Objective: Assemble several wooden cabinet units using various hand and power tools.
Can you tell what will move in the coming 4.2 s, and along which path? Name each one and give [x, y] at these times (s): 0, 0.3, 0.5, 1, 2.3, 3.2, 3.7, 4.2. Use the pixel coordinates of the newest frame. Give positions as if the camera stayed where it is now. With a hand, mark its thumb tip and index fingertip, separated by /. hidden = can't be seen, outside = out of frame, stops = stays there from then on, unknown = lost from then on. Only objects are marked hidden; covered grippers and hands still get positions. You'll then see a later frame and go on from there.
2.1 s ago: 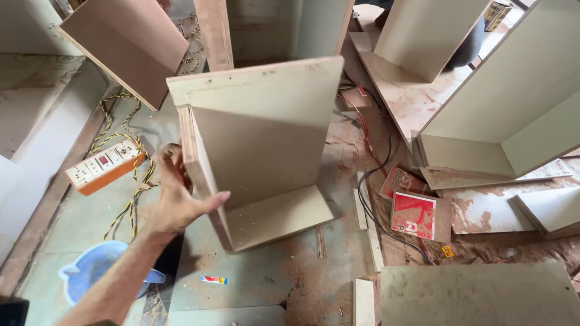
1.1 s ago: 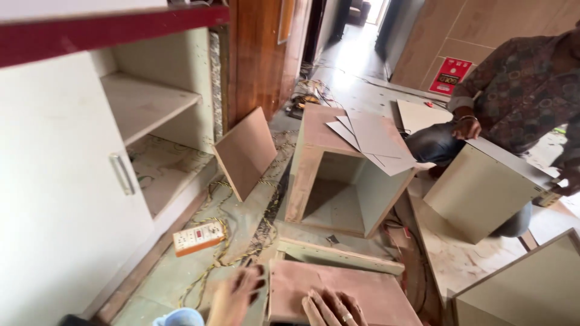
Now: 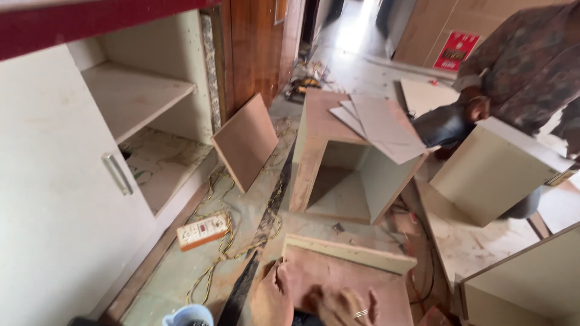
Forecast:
brown rectangular plywood panel: [346, 292] [344, 286] [350, 284] [352, 290] [354, 288] [364, 292] [368, 294] [356, 289]
left hand: [281, 272]/[282, 262] [280, 268]/[280, 258] [279, 264]/[278, 260] [293, 266]/[278, 267] [296, 261]/[284, 255] [235, 281]/[235, 273] outside outside

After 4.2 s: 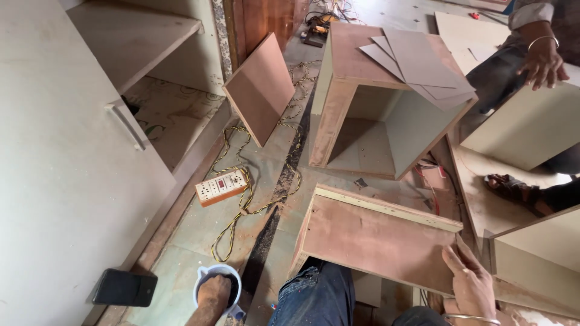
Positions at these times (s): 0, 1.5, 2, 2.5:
brown rectangular plywood panel: [379, 243] [386, 288] [381, 315] [386, 264]
small steel nail: hidden [280, 259] [289, 282] [288, 208]
left hand: [222, 292]/[224, 291] [284, 259]/[283, 256] [290, 284]/[291, 284] [295, 210]/[298, 213]

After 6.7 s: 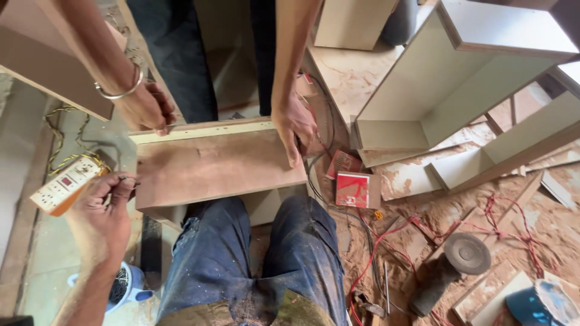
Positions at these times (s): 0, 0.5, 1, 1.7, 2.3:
wooden-handled hammer: [367, 306] [276, 236] [206, 182] [204, 151] [244, 116]
small steel nail: [134, 184] [117, 180] [124, 185] [85, 194] [85, 194]
left hand: [131, 178]/[134, 177] [121, 188]/[120, 181] [125, 190]/[124, 183] [120, 214]/[63, 181] [134, 213]/[94, 199]

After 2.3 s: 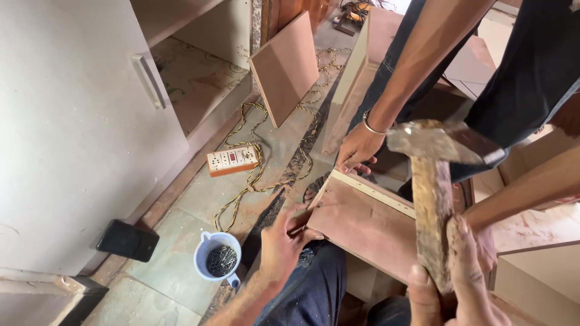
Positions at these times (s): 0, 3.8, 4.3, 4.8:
wooden-handled hammer: [435, 204] hidden [373, 220] [349, 207]
small steel nail: hidden hidden [321, 197] [329, 185]
left hand: [319, 230]/[301, 203] [227, 245]/[228, 245] [327, 182]/[328, 180] [327, 186]/[327, 182]

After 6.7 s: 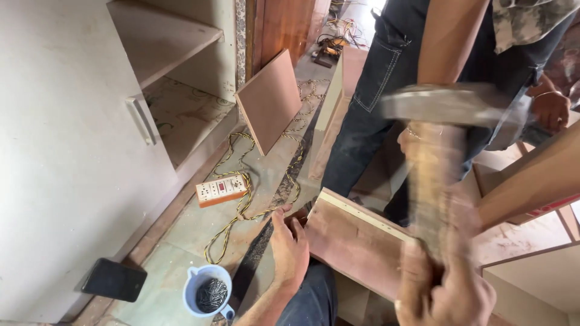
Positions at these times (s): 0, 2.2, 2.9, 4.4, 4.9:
cream plywood drawer box: [364, 217] [336, 310] [352, 306] [352, 275] [352, 275]
brown rectangular plywood panel: [367, 252] outside hidden hidden hidden
left hand: [294, 218]/[288, 206] outside outside outside outside
right hand: [409, 250]/[441, 213] outside outside outside outside

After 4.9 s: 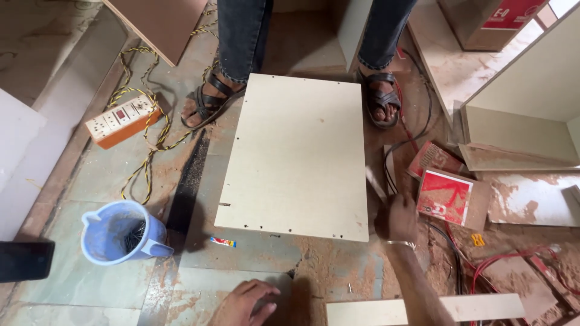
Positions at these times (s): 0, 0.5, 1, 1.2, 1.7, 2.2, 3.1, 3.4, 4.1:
short plywood offcut: [376, 187] [395, 264] [251, 242] [236, 232] [234, 232] [236, 229] [240, 232] [248, 225] [241, 249]
left hand: [272, 305]/[275, 294] [324, 270]/[329, 275] [243, 240]/[250, 242] [229, 233]/[234, 230] [242, 228]/[240, 227] [235, 227]/[242, 226] [221, 230]/[226, 226] [223, 223]/[224, 217] [241, 324]/[227, 293]
right hand: [389, 203]/[394, 198] [409, 283]/[411, 272] [282, 256]/[286, 241] [288, 258]/[288, 245] [352, 276]/[346, 265] [363, 235]/[373, 220] [356, 233]/[372, 229] [357, 235]/[373, 227] [358, 235]/[363, 224]

